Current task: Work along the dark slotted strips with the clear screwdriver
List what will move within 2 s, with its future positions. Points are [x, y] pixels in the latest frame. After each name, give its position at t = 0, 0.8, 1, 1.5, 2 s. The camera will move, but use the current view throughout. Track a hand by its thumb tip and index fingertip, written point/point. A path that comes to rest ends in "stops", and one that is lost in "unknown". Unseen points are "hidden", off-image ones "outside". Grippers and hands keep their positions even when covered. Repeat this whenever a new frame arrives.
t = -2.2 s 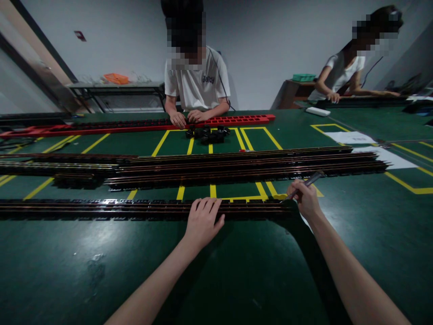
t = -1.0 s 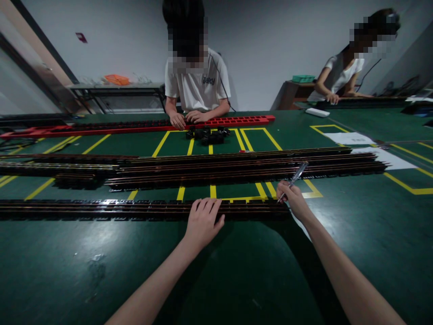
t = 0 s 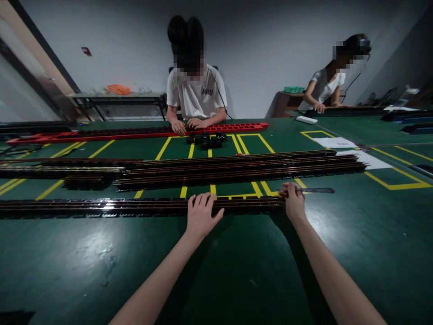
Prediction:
clear screwdriver: [311, 190] [246, 225] [248, 226] [249, 230] [221, 242]
long dark slotted strip with copper rails: [159, 207] [140, 215] [144, 217] [138, 224] [89, 247]
left hand: [222, 207]/[215, 195] [214, 214]/[200, 204] [215, 217]/[201, 206] [215, 221]/[199, 209] [180, 234]/[167, 224]
right hand: [290, 181]/[284, 186] [242, 212]/[243, 207] [244, 213]/[246, 210] [243, 218]/[246, 212] [213, 229]/[218, 221]

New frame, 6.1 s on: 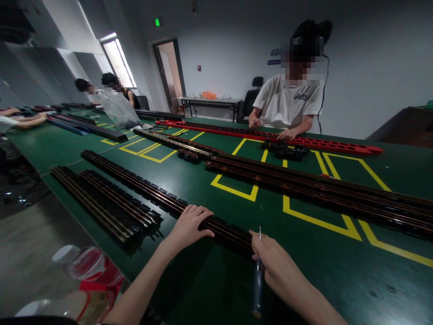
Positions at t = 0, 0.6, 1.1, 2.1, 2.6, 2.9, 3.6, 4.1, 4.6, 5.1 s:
clear screwdriver: [258, 275] [239, 266] [213, 236] [173, 226] [192, 234] [246, 228] [316, 216] [312, 212] [313, 219] [312, 233]
long dark slotted strip with copper rails: [152, 191] [142, 188] [134, 181] [112, 174] [117, 175] [155, 201] stops
long dark slotted strip with copper rails: [321, 200] [321, 200] [321, 200] [321, 200] [321, 200] [321, 200] [321, 200] [345, 198] [347, 212] [363, 243]
left hand: [212, 233]/[213, 216] [199, 228]/[200, 210] [200, 219]/[205, 205] [164, 209]/[172, 199] [162, 206]/[173, 201] [231, 205]/[237, 203] [262, 185]/[262, 175] [263, 183]/[261, 177] [259, 190]/[258, 183] [254, 199]/[255, 191]
right hand: [263, 258]/[251, 253] [240, 249]/[230, 242] [214, 223]/[208, 213] [176, 214]/[174, 205] [190, 223]/[190, 210] [245, 215]/[245, 204] [323, 206]/[322, 203] [319, 202]/[323, 201] [319, 209]/[324, 207] [321, 223]/[326, 222]

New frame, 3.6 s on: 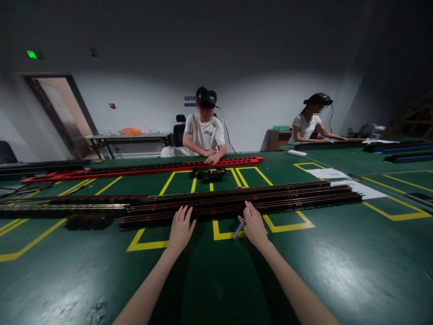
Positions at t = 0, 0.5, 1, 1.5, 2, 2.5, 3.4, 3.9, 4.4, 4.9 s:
clear screwdriver: [240, 227] [238, 225] [239, 232] [240, 248] [244, 267] [229, 287] [231, 286] [231, 284] [240, 278] [242, 281]
long dark slotted strip with copper rails: [247, 210] [241, 211] [242, 221] [251, 242] [270, 269] [258, 286] [257, 276] [255, 297] [268, 287] [246, 294]
left hand: [193, 219]/[191, 207] [193, 217]/[191, 210] [190, 226]/[188, 219] [185, 241]/[186, 230] [183, 257]/[185, 244] [185, 272]/[187, 256] outside [74, 317]/[75, 285] [96, 270]/[94, 260] [92, 276]/[97, 266]
right hand: [241, 216]/[241, 214] [239, 213]/[241, 211] [239, 221]/[242, 217] [242, 234]/[245, 230] [249, 251]/[253, 250] [227, 268]/[229, 267] [229, 267]/[230, 266] [230, 265]/[230, 265] [245, 261]/[240, 262] [239, 264]/[245, 267]

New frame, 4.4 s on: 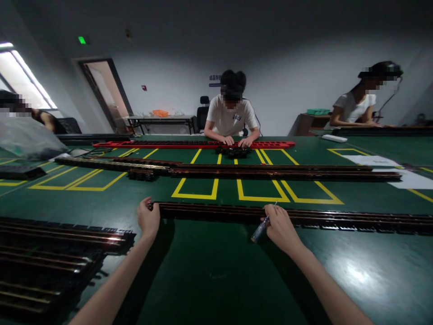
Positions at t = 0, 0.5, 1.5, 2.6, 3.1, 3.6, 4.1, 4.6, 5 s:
clear screwdriver: [262, 227] [264, 229] [176, 219] [170, 213] [171, 212] [174, 211] [172, 213] [174, 210] [175, 208]
long dark slotted strip with copper rails: [294, 218] [283, 218] [246, 217] [253, 215] [260, 216] [266, 216] [257, 216] stops
left hand: [154, 203]/[152, 198] [153, 206]/[154, 201] [145, 204]/[153, 201] [144, 205]/[152, 203] [144, 207]/[150, 203] [145, 205]/[152, 202] stops
right hand: [268, 217]/[263, 217] [262, 218]/[267, 220] [161, 212]/[157, 220] [155, 209]/[158, 214] [157, 209]/[159, 214] [160, 208]/[162, 212] [157, 212]/[157, 215] [158, 209]/[160, 212] [159, 208]/[160, 212]

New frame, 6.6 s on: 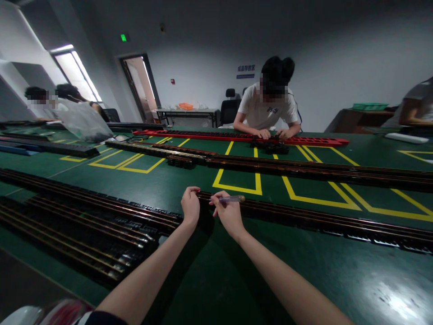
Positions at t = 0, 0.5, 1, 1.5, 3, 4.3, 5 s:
clear screwdriver: [228, 200] [229, 199] [228, 199] [232, 199] [243, 203] [247, 202] [258, 207]
long dark slotted strip with copper rails: [318, 220] [319, 219] [319, 219] [319, 219] [328, 225] [331, 226] [336, 228]
left hand: [193, 192]/[199, 191] [193, 193]/[199, 191] [193, 192]/[199, 190] [193, 192]/[199, 190] [193, 193]/[200, 190] [196, 192]/[204, 191] [218, 203]/[223, 194]
right hand: [211, 195]/[212, 201] [212, 195]/[212, 201] [212, 195]/[212, 201] [215, 194]/[214, 201] [225, 197]/[224, 204] [229, 196]/[227, 202] [237, 203]/[237, 205]

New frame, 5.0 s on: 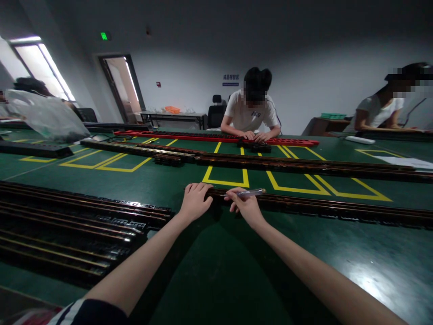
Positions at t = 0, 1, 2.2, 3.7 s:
clear screwdriver: [246, 194] [254, 192] stops
long dark slotted strip with copper rails: [311, 207] [318, 207] [320, 207] [324, 209]
right hand: [227, 192]/[227, 194] [234, 189]/[233, 194] [233, 190]/[233, 195] [235, 190]/[236, 197]

